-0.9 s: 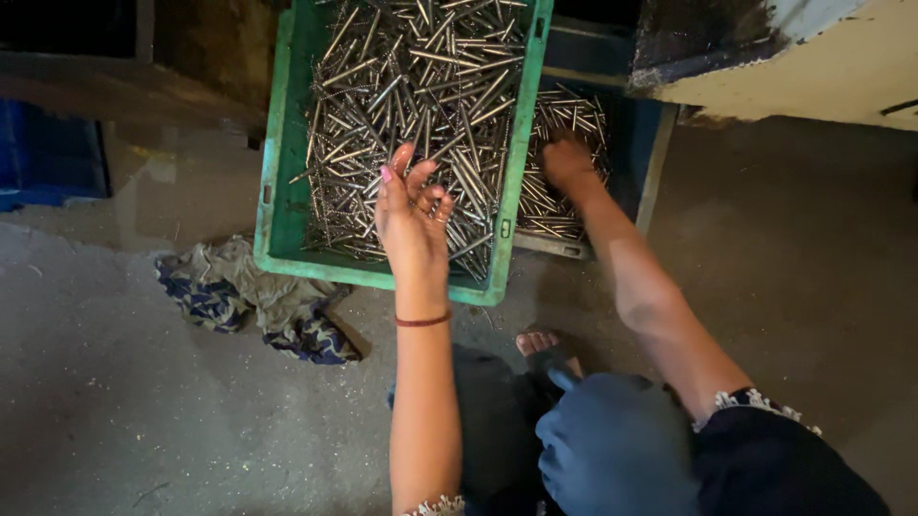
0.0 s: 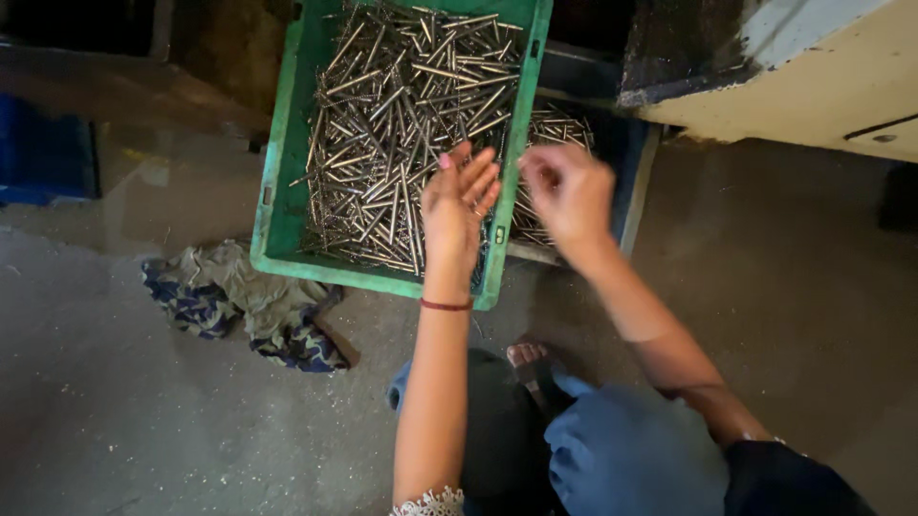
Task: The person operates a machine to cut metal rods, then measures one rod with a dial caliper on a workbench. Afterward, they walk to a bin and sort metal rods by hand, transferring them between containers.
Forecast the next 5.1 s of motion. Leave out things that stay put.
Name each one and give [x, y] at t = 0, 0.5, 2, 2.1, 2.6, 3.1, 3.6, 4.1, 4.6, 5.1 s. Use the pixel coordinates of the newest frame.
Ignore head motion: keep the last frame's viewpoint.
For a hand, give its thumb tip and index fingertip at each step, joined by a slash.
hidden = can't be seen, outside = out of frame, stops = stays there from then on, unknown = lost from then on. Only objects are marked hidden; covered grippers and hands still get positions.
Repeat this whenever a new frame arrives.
bunch of curly metal shavings: [462, 186] [489, 195] [440, 194] [431, 191] [410, 198] [409, 199] [451, 193] [460, 188] [363, 206] [348, 213]
long spiral metal shaving: hidden hidden hidden hidden hidden hidden [580, 232] [460, 151] [307, 182] [288, 186]
left hand: [443, 158]/[470, 148] [495, 168]/[505, 184] [411, 167]/[438, 165] [404, 167]/[430, 164] [381, 177]/[407, 172] [376, 176]/[404, 171] [442, 169]/[465, 162] [460, 174]/[477, 170] [337, 192]/[352, 179] [314, 203]/[337, 188]
right hand: [529, 162]/[531, 156] [514, 207]/[521, 196] [559, 154]/[553, 143] [558, 145]/[553, 115] [580, 143]/[581, 143] [545, 212]/[542, 212] [573, 186]/[573, 181] [471, 219]/[473, 201] [513, 219]/[499, 209] [507, 230]/[508, 230]

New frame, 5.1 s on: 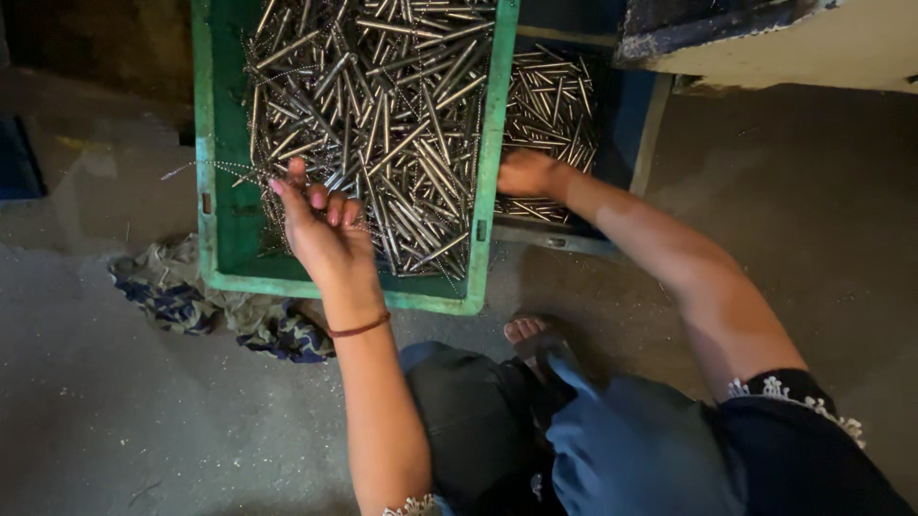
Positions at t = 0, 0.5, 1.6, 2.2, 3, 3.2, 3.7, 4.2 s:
bunch of curly metal shavings: [313, 193] [338, 178] [320, 195] [345, 178] [341, 186] [333, 192] [328, 197] [349, 183]
long spiral metal shaving: [237, 171] [261, 133] [236, 142] [261, 118] [257, 124] [250, 134] [243, 140] [264, 121]
left hand: [270, 186]/[296, 165] [291, 168]/[339, 149] [272, 189]/[328, 169] [298, 170]/[353, 153] [290, 177]/[344, 160] [279, 185]/[336, 167] [278, 189]/[334, 171] [302, 175]/[356, 158]
right hand: [500, 185]/[501, 184] [588, 125]/[585, 128] [519, 185]/[529, 181] [600, 146]/[596, 141] [554, 172]/[552, 175] [570, 154]/[543, 149] [530, 210]/[515, 193] [563, 131]/[551, 132]

